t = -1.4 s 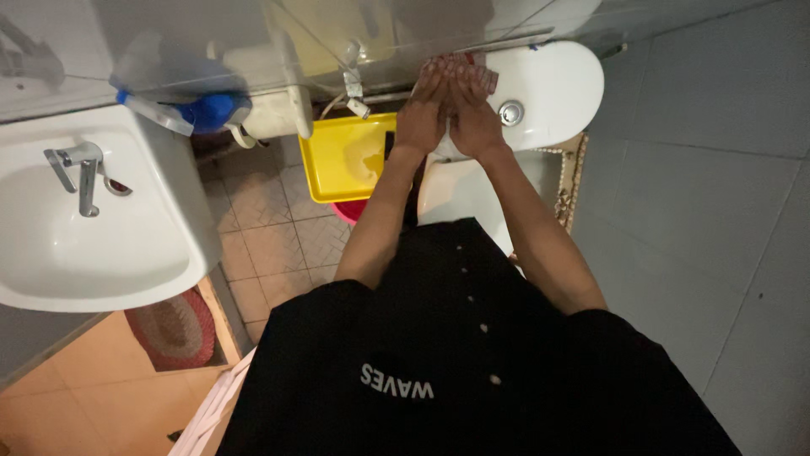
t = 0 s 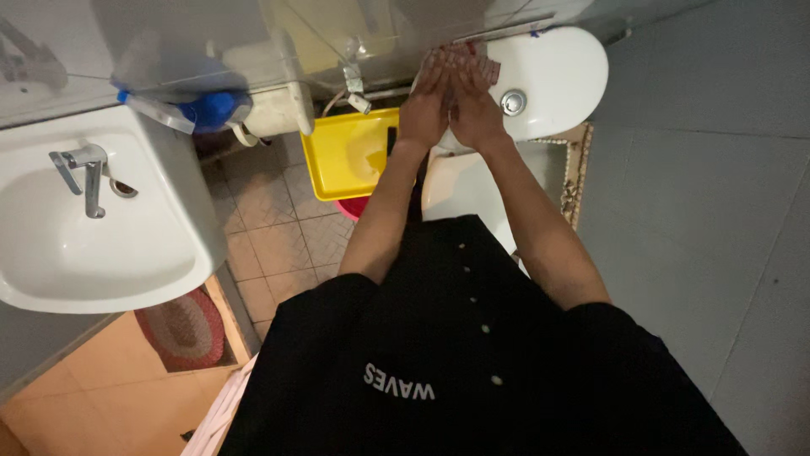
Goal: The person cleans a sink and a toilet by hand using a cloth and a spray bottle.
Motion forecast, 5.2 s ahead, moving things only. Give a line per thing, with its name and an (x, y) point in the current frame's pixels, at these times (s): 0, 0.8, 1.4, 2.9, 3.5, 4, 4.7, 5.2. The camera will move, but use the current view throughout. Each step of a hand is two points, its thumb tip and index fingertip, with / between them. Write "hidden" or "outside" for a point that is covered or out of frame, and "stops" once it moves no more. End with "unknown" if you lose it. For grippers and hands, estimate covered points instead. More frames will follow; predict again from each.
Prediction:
red checkered cloth: (461, 63) (449, 111) (464, 71) (488, 52) (469, 96) (468, 85) (485, 59) (460, 109)
left hand: (442, 99)/(448, 63) (434, 144)/(437, 112) (446, 108)/(453, 72) (473, 89)/(473, 54) (457, 133)/(457, 97) (459, 122)/(457, 87) (462, 99)/(468, 64) (449, 142)/(453, 109)
right hand: (457, 107)/(453, 67) (449, 153)/(444, 116) (458, 122)/(459, 79) (483, 97)/(480, 58) (467, 142)/(464, 102) (468, 131)/(464, 92) (473, 107)/(475, 67) (463, 155)/(459, 115)

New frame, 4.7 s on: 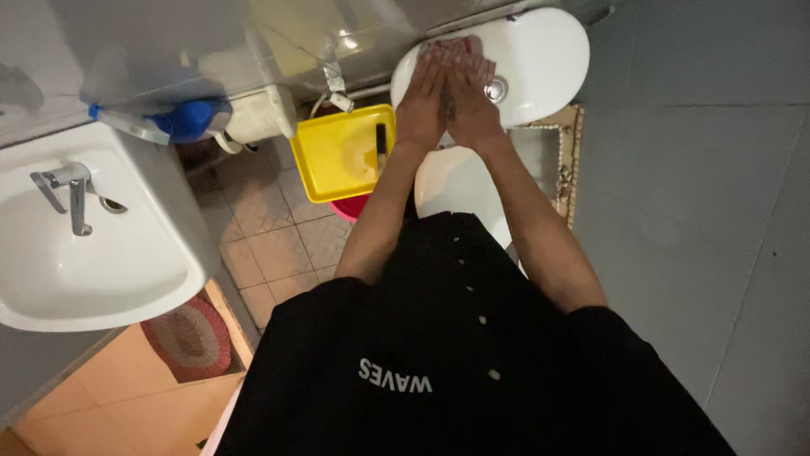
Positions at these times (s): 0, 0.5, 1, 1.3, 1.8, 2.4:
red checkered cloth: (457, 58) (437, 111) (448, 68) (465, 43) (445, 86) (447, 83)
left hand: (438, 100)/(440, 64) (427, 144)/(428, 112) (438, 104)/(440, 71) (445, 83)/(449, 47) (434, 125)/(435, 88) (434, 118)/(436, 83)
right hand: (450, 108)/(449, 67) (444, 157)/(436, 117) (447, 117)/(447, 75) (457, 90)/(459, 49) (447, 134)/(444, 91) (445, 127)/(446, 86)

